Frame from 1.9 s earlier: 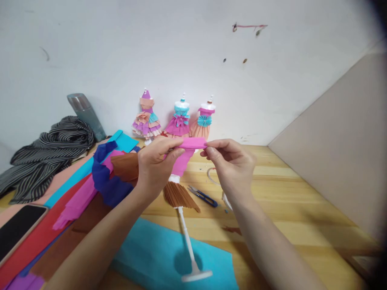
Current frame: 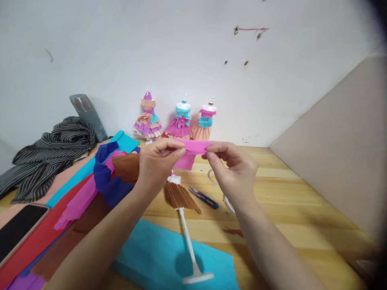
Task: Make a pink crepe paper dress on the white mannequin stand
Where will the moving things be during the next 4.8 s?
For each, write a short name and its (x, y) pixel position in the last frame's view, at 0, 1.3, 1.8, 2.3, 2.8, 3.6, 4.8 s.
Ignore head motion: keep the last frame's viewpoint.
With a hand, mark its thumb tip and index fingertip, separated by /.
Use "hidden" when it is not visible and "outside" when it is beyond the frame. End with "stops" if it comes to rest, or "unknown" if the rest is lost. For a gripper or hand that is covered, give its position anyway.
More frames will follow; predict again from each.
pink crepe paper piece: (192, 150) (192, 151) (193, 147) (193, 148) (195, 147) (198, 158) (184, 152)
left hand: (186, 150)/(184, 148) (181, 148)/(187, 143) (182, 148)/(183, 153) (182, 150)/(184, 152) (182, 148)/(189, 146) (185, 152)/(193, 161) (175, 146)/(176, 153)
right hand: (208, 154)/(205, 152) (206, 155)/(207, 153) (206, 152)/(208, 151) (208, 153)/(204, 149) (215, 155)/(208, 153) (200, 165)/(201, 144) (221, 148)/(219, 142)

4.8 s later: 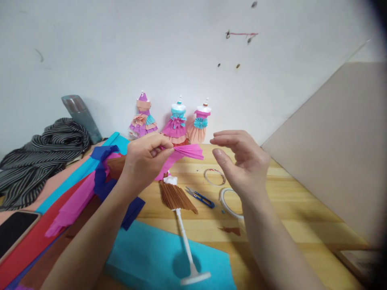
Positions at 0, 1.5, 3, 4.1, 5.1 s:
pink crepe paper piece: (180, 153) (191, 159) (188, 163) (192, 151) (192, 150)
left hand: (170, 147)/(172, 154) (182, 154)/(182, 161) (183, 157)/(179, 158) (187, 155)/(182, 151) (182, 152)/(186, 145)
right hand: (215, 149)/(213, 143) (201, 155)/(203, 159) (198, 153)/(206, 160) (209, 156)/(214, 160) (210, 154)/(208, 148)

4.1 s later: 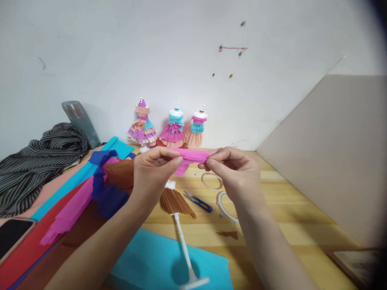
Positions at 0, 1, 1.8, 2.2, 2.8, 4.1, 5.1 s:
right hand: (205, 161)/(210, 165) (206, 159)/(204, 153) (201, 162)/(199, 160) (200, 159)/(203, 161) (203, 160)/(208, 162) (202, 162)/(206, 166) (203, 162)/(209, 153)

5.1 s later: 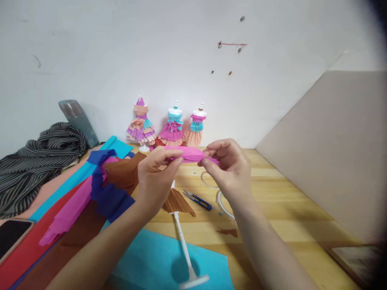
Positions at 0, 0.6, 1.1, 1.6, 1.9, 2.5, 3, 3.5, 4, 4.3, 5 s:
left hand: (181, 157)/(185, 154) (182, 158)/(184, 151) (180, 157)/(186, 160) (183, 159)/(183, 159) (185, 160)/(186, 160) (185, 161)/(188, 153) (183, 159)/(188, 153) (182, 159)/(186, 150) (182, 160)/(187, 153) (181, 158)/(185, 160) (184, 161)/(184, 162)
right hand: (202, 160)/(208, 151) (202, 158)/(196, 156) (203, 158)/(196, 158) (201, 160)/(199, 159) (204, 162)/(203, 161) (203, 160)/(195, 154) (204, 159)/(196, 156) (203, 160)/(196, 161) (204, 161)/(197, 162) (204, 160)/(198, 159) (192, 166)/(194, 159)

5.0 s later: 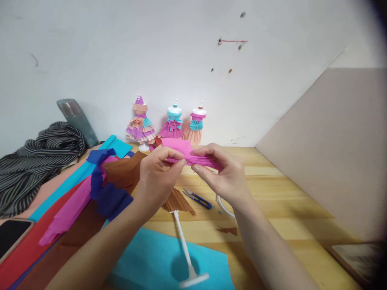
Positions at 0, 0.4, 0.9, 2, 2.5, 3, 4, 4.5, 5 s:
left hand: (183, 160)/(183, 161) (186, 160)/(186, 161) (188, 161)/(186, 158) (182, 156)/(186, 155) (182, 157)/(185, 158) (183, 158)/(183, 157) (180, 157)/(183, 157) (182, 156)/(180, 154) (181, 156)/(180, 148)
right hand: (191, 164)/(194, 157) (193, 161)/(199, 162) (195, 161)/(201, 166) (198, 157)/(197, 155) (196, 159)/(198, 159) (196, 161)/(202, 163) (198, 157)/(195, 157) (196, 159)/(200, 162) (197, 158)/(196, 155)

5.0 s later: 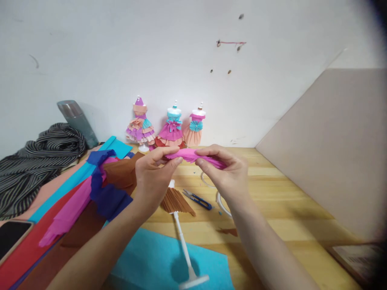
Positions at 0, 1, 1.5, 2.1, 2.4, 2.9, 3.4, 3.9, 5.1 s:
pink crepe paper piece: (189, 155) (188, 159) (182, 156) (183, 158) (183, 164) (172, 189) (172, 194) (187, 182) (187, 183)
left hand: (181, 157)/(179, 149) (183, 157)/(181, 155) (194, 168)/(190, 157) (188, 162)/(184, 159) (188, 165)/(183, 163) (160, 149)/(159, 141) (166, 152)/(167, 149) (177, 187)/(179, 190) (169, 166)/(168, 174)
right hand: (197, 159)/(195, 156) (194, 160)/(194, 161) (186, 163)/(188, 162) (184, 164)/(184, 161) (180, 169)/(185, 169) (172, 193)/(177, 196) (170, 200)/(177, 204) (189, 188)/(191, 191) (189, 190)/(197, 197)

